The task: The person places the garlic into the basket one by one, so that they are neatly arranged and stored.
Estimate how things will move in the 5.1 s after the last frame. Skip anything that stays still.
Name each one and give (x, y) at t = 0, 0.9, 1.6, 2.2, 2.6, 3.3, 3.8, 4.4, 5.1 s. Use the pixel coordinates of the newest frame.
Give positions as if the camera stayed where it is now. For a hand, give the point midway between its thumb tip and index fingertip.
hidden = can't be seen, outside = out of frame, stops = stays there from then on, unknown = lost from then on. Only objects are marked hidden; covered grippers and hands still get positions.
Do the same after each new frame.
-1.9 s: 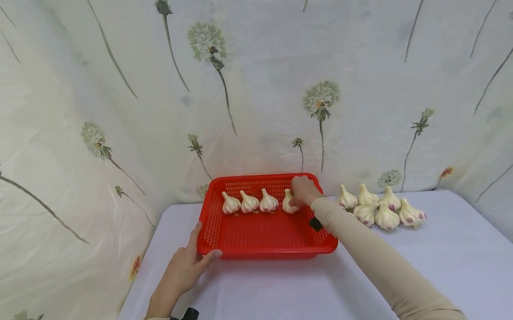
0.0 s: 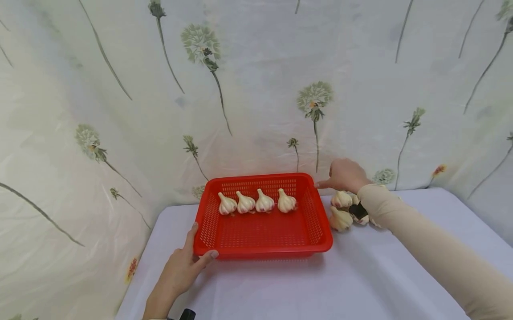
white garlic bulb: (341, 220) (341, 220) (340, 222) (339, 222) (339, 223) (340, 223) (342, 207) (313, 185) (264, 193)
right hand: (331, 186) (346, 216) (347, 220) (348, 221) (348, 221) (345, 224) (349, 211) (318, 185) (272, 191)

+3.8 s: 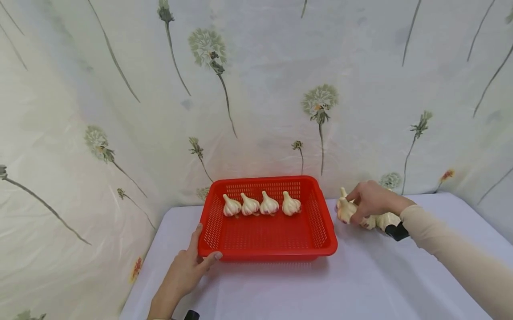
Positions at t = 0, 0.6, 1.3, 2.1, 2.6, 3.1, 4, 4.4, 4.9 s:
white garlic bulb: (347, 211) (318, 187) (269, 195) (241, 206) (232, 220) stops
right hand: (354, 215) (323, 188) (276, 193) (247, 206) (239, 219) (239, 221) (243, 220) (243, 220) (245, 206)

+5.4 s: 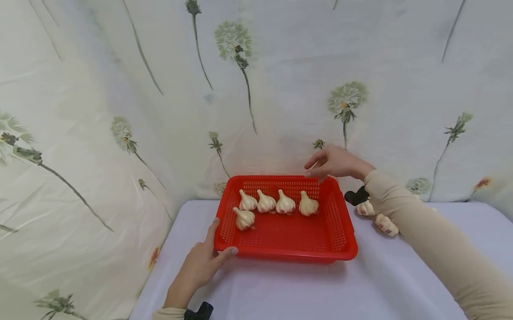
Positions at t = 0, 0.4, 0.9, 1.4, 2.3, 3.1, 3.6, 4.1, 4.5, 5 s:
white garlic bulb: (386, 224) (386, 224) (386, 224) (388, 223) (383, 231) (374, 218) (362, 190) (338, 179) (305, 180) (282, 198)
right hand: (313, 173) (352, 181) (385, 211) (388, 223) (382, 232) (373, 217) (366, 192) (345, 179) (316, 180) (291, 196)

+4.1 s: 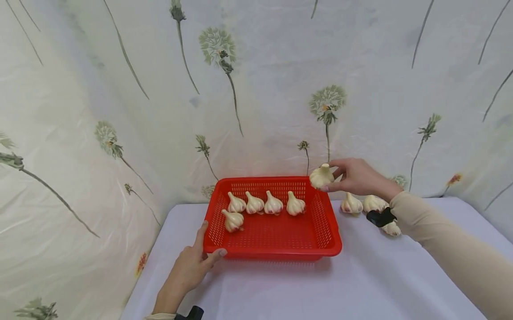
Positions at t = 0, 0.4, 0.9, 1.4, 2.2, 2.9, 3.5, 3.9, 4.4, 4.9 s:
white garlic bulb: (321, 178) (291, 180) (269, 198) (259, 214) (257, 219) stops
right hand: (329, 179) (301, 180) (278, 196) (269, 211) (267, 217) (267, 218) (268, 212) (297, 189) (361, 199) (385, 218)

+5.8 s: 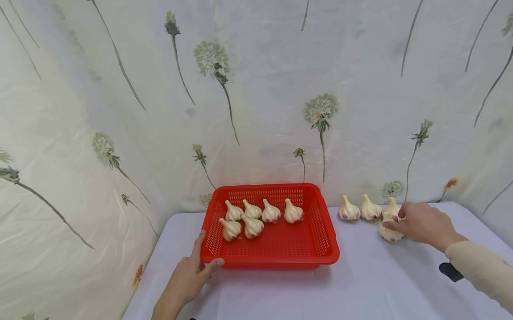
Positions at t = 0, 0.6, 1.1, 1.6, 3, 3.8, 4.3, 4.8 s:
white garlic bulb: (391, 230) (388, 229) (387, 229) (384, 221) (305, 197) (279, 217) (275, 228) (275, 227)
right hand: (397, 222) (393, 230) (393, 232) (390, 226) (314, 198) (288, 217) (284, 225) (285, 224)

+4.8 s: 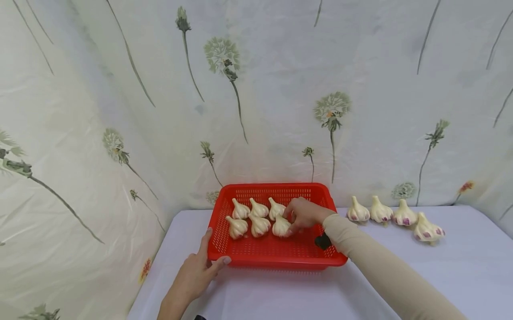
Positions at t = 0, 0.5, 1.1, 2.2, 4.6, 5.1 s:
right hand: (292, 224) (291, 223) (292, 222) (342, 197) unknown

